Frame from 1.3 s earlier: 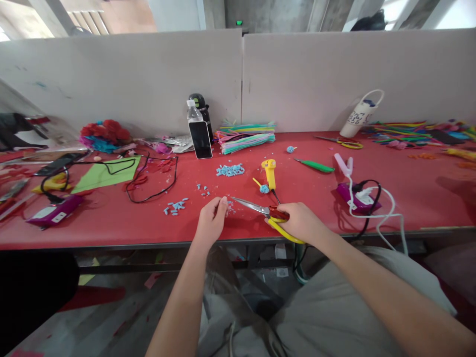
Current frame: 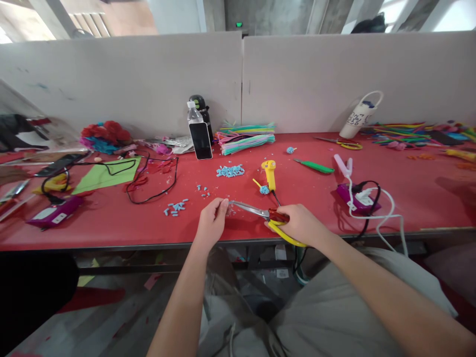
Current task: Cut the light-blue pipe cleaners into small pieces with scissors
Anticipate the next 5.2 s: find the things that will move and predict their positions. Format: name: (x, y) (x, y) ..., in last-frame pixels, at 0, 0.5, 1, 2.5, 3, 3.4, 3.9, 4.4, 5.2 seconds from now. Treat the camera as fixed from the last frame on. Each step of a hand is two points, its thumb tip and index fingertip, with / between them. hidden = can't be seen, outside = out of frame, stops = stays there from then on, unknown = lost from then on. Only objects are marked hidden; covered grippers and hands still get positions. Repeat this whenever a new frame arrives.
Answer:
small light-blue pipe cleaner piece: (230, 202) (228, 203) (228, 203) (229, 204) (229, 204) (216, 202) (173, 199) hidden hidden
left hand: (227, 203)/(228, 212) (226, 202)/(225, 216) (224, 201)/(224, 217) (226, 201)/(225, 217) (226, 202)/(225, 217) (211, 202)/(210, 215) (175, 196)/(171, 201) (219, 177)/(221, 176) (226, 174)/(227, 175)
right hand: (271, 224)/(281, 226) (271, 222)/(284, 225) (270, 224)/(283, 227) (271, 222)/(280, 226) (271, 223)/(280, 226) (272, 220)/(282, 223) (271, 219)/(280, 222) (273, 216)/(284, 216) (274, 215)/(285, 217)

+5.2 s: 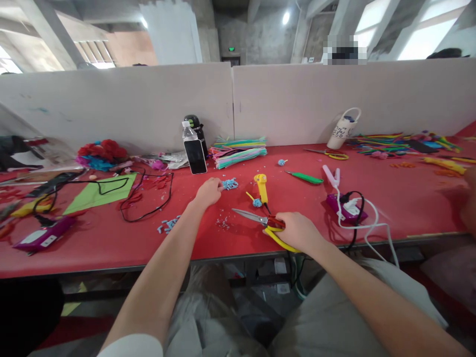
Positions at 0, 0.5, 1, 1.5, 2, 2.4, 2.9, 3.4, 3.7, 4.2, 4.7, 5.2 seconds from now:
small light-blue pipe cleaner piece: (222, 185) (225, 206) (228, 210) (230, 210) (230, 207) (233, 205) (238, 198) (223, 215) (223, 217) stops
left hand: (221, 188)/(222, 189) (223, 209)/(224, 207) (227, 213)/(229, 216) (228, 214)/(231, 217) (228, 212)/(231, 216) (231, 210)/(233, 215) (236, 202)/(237, 209) (220, 217)/(220, 227) stops
right hand: (268, 229)/(279, 230) (263, 233)/(277, 233) (261, 236)/(276, 237) (262, 234)/(274, 236) (262, 234)/(275, 237) (263, 233)/(277, 238) (270, 223)/(281, 229) (264, 235)/(276, 232) stops

